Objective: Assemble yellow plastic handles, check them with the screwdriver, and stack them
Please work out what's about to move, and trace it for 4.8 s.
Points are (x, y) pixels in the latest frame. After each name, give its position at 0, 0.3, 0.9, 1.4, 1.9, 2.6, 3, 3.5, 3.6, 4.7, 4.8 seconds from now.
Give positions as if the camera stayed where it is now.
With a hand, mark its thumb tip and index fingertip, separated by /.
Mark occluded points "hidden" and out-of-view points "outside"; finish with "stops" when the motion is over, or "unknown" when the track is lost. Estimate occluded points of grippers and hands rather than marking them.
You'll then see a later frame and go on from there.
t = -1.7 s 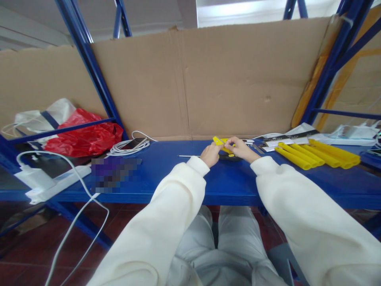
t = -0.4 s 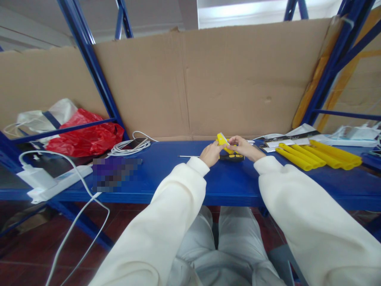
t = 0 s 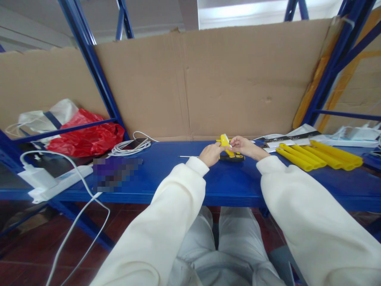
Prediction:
yellow plastic T-shaped handle: (224, 141) (226, 142) (222, 140) (221, 139) (223, 140) (223, 140) (223, 139) (224, 140) (224, 140) (215, 156) (216, 156)
left hand: (217, 151)/(228, 148) (219, 152)/(228, 150) (217, 150)/(225, 145) (216, 148)/(224, 143) (215, 153)/(228, 141) (216, 151)/(226, 139) stops
right hand: (225, 151)/(232, 143) (227, 152)/(234, 145) (225, 146)/(228, 147) (223, 143)/(228, 142) (224, 140)/(230, 144) (255, 132)/(252, 133) (257, 145)/(256, 146) (256, 146)/(256, 149) (256, 146)/(256, 149) (236, 141)/(234, 142) (232, 141)/(231, 142)

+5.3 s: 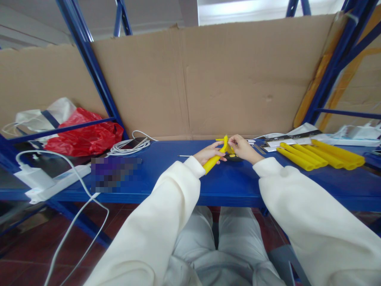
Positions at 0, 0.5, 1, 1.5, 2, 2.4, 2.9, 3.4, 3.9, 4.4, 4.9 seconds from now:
yellow plastic T-shaped handle: (217, 156) (217, 156) (217, 156) (217, 155) (217, 155) (217, 155) (215, 153) (210, 153) (209, 152) (208, 153) (209, 156)
black and yellow screwdriver: (227, 157) (227, 157) (227, 157) (227, 157) (227, 157) (227, 157) (227, 157) (224, 156) (229, 146) (256, 134) (264, 130)
left hand: (225, 155)/(226, 141) (226, 155)/(227, 141) (226, 155)/(228, 140) (226, 154)/(228, 139) (226, 152)/(228, 137) (226, 153)/(227, 136) (224, 149)/(224, 135) (214, 147)/(210, 136) (212, 146)/(207, 136) (212, 147)/(206, 137) (213, 151)/(208, 140)
right hand: (229, 142)/(230, 144) (228, 142)/(230, 143) (226, 140)/(232, 141) (226, 140)/(233, 140) (226, 138)/(233, 139) (224, 138)/(232, 142) (225, 140)/(233, 142) (229, 162)/(232, 158) (235, 147)/(239, 145) (270, 116)/(275, 125) (284, 119)/(287, 126)

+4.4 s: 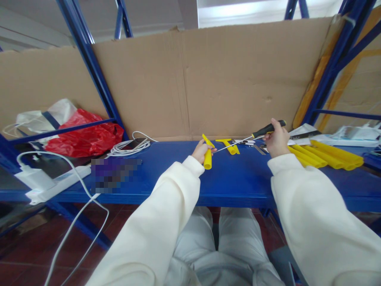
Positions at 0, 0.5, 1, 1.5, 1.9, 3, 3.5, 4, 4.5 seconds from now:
yellow plastic T-shaped handle: (208, 153) (209, 156) (211, 158) (211, 158) (210, 157) (209, 157) (205, 153) (203, 151) (203, 147)
black and yellow screwdriver: (257, 134) (264, 131) (264, 132) (264, 132) (264, 132) (263, 132) (254, 129) (253, 128) (256, 131)
left hand: (213, 148)/(206, 138) (213, 151)/(209, 141) (215, 153)/(212, 143) (215, 152)/(212, 142) (215, 152)/(213, 142) (215, 151)/(211, 141) (210, 147)/(203, 136) (209, 146)/(201, 134) (208, 146)/(203, 131)
right hand: (270, 117)/(275, 126) (284, 120)/(287, 126) (284, 121)/(285, 127) (283, 121)/(286, 126) (284, 122)/(286, 127) (281, 122)/(284, 127) (279, 119)/(273, 124) (278, 122)/(272, 127) (276, 125)/(276, 130)

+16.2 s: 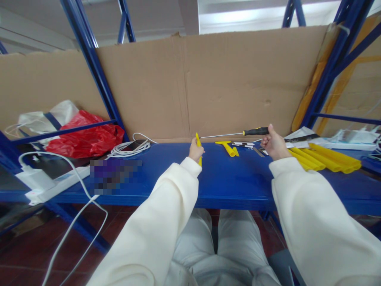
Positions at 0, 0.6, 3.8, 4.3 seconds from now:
yellow plastic T-shaped handle: (199, 147) (200, 147) (200, 147) (205, 156)
black and yellow screwdriver: (247, 133) hidden (236, 148) (240, 157)
left hand: (202, 149)/(199, 137) (202, 150)/(200, 138) (204, 149)/(200, 137) (211, 152)/(204, 142)

